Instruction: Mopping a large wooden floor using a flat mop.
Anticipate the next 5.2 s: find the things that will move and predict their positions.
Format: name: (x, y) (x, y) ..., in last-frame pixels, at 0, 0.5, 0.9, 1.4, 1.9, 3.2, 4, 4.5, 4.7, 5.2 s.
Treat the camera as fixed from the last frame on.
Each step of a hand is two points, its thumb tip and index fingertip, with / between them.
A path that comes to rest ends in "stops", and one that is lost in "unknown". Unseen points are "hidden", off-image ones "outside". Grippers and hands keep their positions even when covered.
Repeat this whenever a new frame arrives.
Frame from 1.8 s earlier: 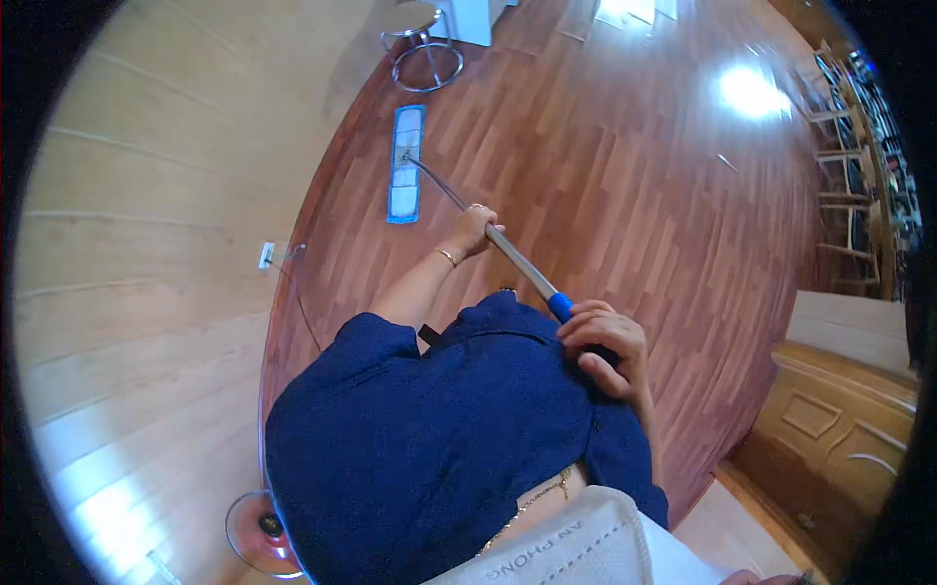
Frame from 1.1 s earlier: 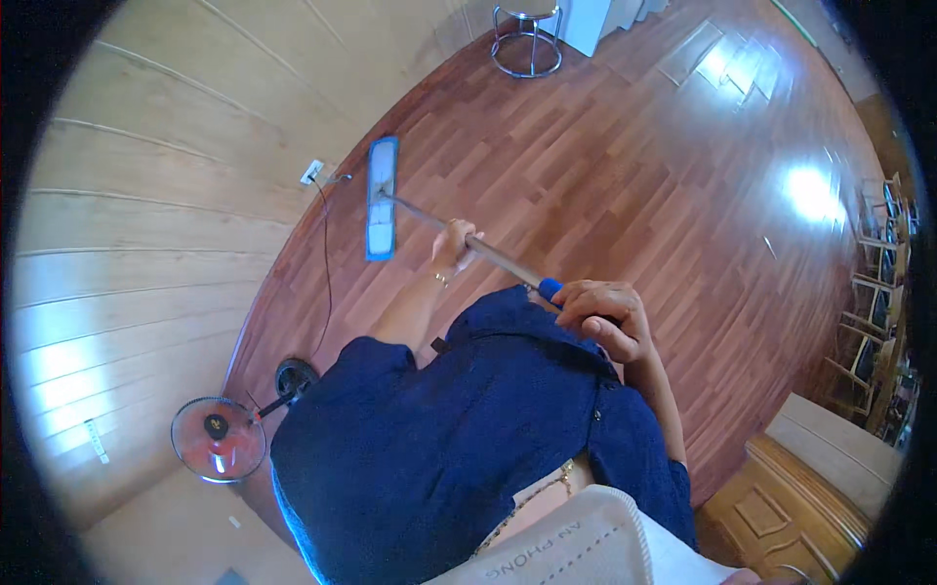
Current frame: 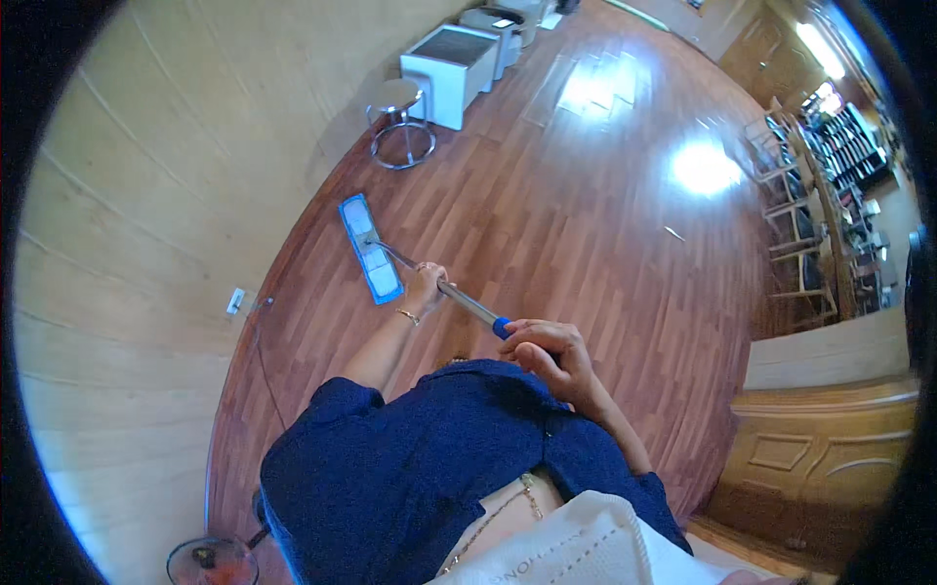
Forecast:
blue flat mop with metal handle: (411, 265) (407, 290) (403, 277) (414, 268) (420, 280) (481, 31) (789, 30) hidden outside (350, 502)
left hand: (455, 285)/(442, 282) (469, 317)/(457, 314) (376, 315)/(397, 266) (299, 358)/(289, 348) (248, 313)/(239, 296) outside unknown
right hand: (517, 349)/(510, 352) (335, 530)/(301, 464) (366, 344)/(356, 322) (401, 291)/(399, 285) (401, 292)/(409, 292) (472, 123)/(470, 128) (720, 88)/(722, 99) (511, 4)/(493, 9) (321, 72)/(312, 105) (348, 419)/(352, 409)

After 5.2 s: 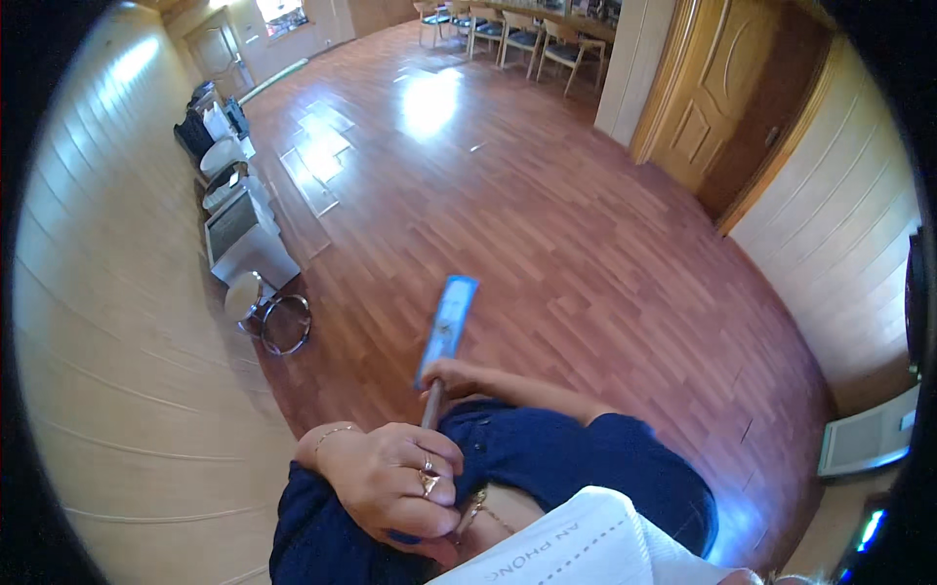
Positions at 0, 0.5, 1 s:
blue flat mop with metal handle: (441, 360) (704, 278) (834, 273)
left hand: (448, 553)/(451, 524) (778, 349)/(778, 334) (865, 287)/(865, 279)
right hand: (435, 398)/(430, 391) (645, 314)/(648, 309) (802, 280)/(804, 284)

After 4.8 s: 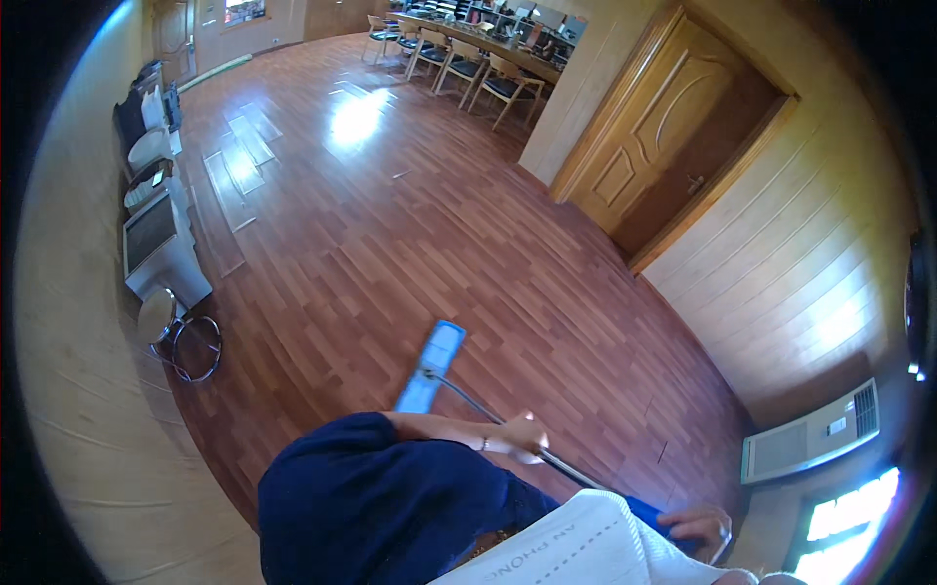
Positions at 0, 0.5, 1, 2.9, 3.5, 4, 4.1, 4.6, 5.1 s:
blue flat mop with metal handle: (490, 415) (500, 399) (413, 290) (492, 272) (443, 201) (364, 183) (350, 185) (314, 221) (356, 218)
left hand: (534, 459)/(527, 456) (530, 443)/(525, 440) (439, 328)/(430, 329) (515, 374)/(517, 366) (469, 261)/(466, 260) (390, 228)/(385, 226) (376, 230)/(372, 228) (338, 260)/(335, 259) (386, 262)/(380, 262)
right hand: (656, 558)/(672, 529) (620, 531)/(628, 514) (533, 356)/(532, 338) (570, 240)/(575, 253) (491, 209)/(493, 217) (413, 196)/(419, 192) (408, 196)/(411, 194) (404, 202)/(400, 204) (451, 214)/(450, 214)

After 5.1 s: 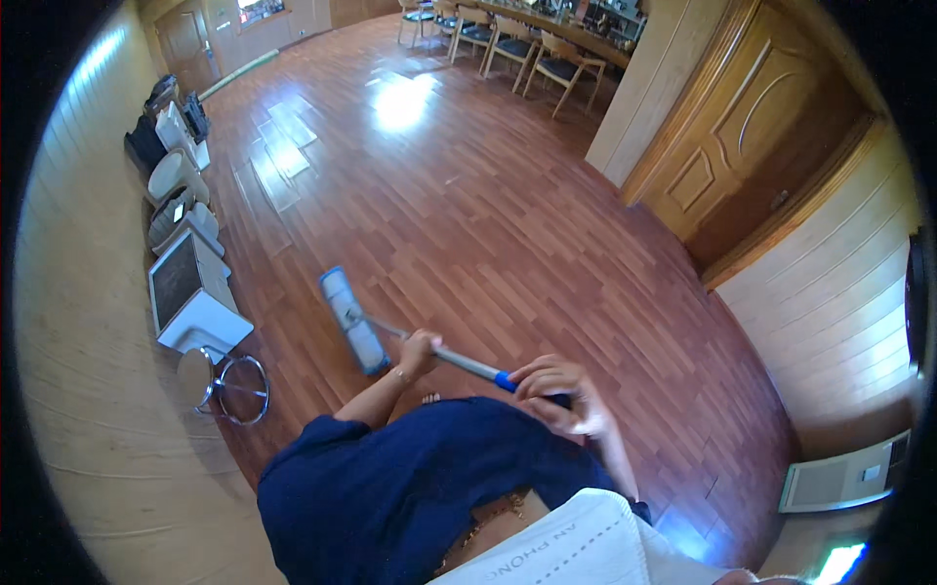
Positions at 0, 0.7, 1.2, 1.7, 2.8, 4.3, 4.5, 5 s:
blue flat mop with metal handle: (400, 333) (566, 409) (556, 352) (448, 260) (356, 273) (541, 359) (594, 400) (634, 492)
left hand: (444, 350)/(436, 350) (579, 476)/(581, 466) (575, 400)/(573, 397) (469, 296)/(468, 294) (397, 290)/(388, 298) (403, 312)/(415, 307) (510, 353)/(511, 349) (616, 475)/(620, 471)
right hand: (530, 406)/(527, 402) (613, 582)/(631, 577) (608, 487)/(613, 482) (467, 357)/(473, 344) (391, 327)/(378, 308) (479, 351)/(483, 353) (538, 380)/(541, 382) (617, 479)/(616, 488)

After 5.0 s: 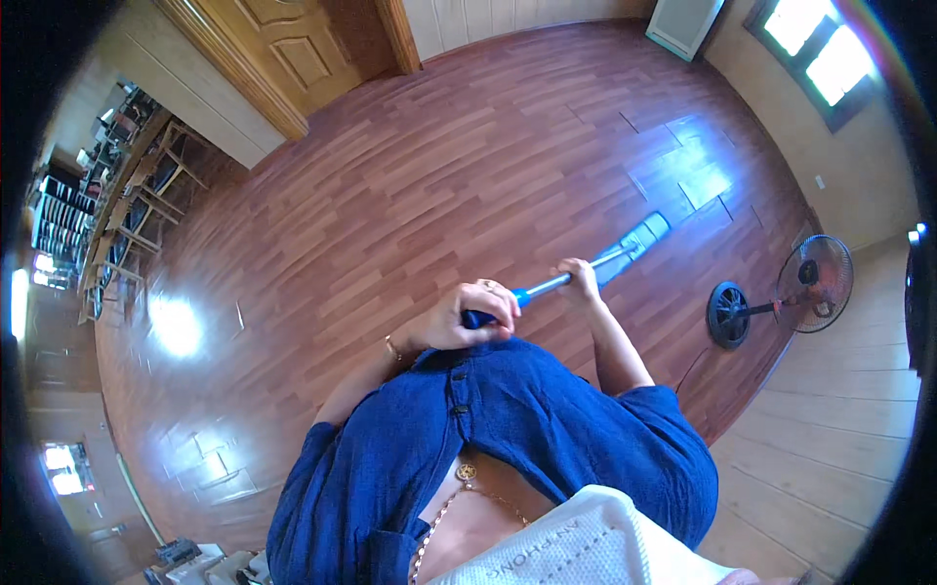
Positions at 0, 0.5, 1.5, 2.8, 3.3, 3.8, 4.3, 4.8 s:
blue flat mop with metal handle: (562, 279) (546, 243) (303, 299) (500, 116) (466, 120) (412, 140) (403, 226) (413, 231)
left hand: (506, 339)/(503, 334) (506, 304)/(500, 299) (289, 487)/(259, 459) (457, 120)/(452, 112) (475, 138)/(469, 136) (478, 141)/(473, 141) (485, 150)/(471, 154) (514, 136)/(501, 145)
right hand: (550, 273)/(561, 278) (533, 243)/(547, 246) (329, 372)/(328, 366) (507, 138)/(517, 136) (464, 128)/(470, 130) (414, 186)/(412, 183) (434, 271)/(429, 269) (457, 279)/(452, 279)

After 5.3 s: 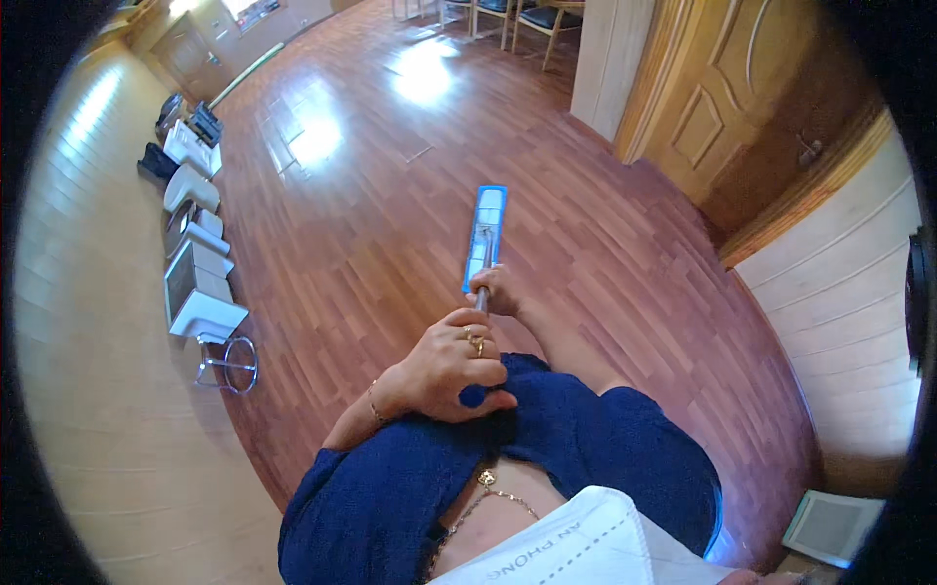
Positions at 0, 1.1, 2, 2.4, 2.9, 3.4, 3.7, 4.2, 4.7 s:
blue flat mop with metal handle: (486, 266) (509, 279) (457, 163) (406, 121) (303, 156) (269, 197) (291, 201) (329, 234) (321, 302)
left hand: (509, 402)/(487, 384) (414, 252)/(422, 249) (366, 162)/(369, 160) (351, 143)/(348, 142) (244, 191)/(239, 192) (185, 250)/(187, 250) (183, 254)/(187, 249) (160, 259)/(173, 251) (209, 248)/(208, 243)
right hand: (470, 298)/(479, 296) (531, 301)/(537, 305) (464, 201)/(465, 199) (410, 168)/(414, 165) (315, 215)/(316, 208) (292, 252)/(296, 248) (308, 249)/(319, 245) (361, 261)/(363, 262) (373, 321)/(373, 320)

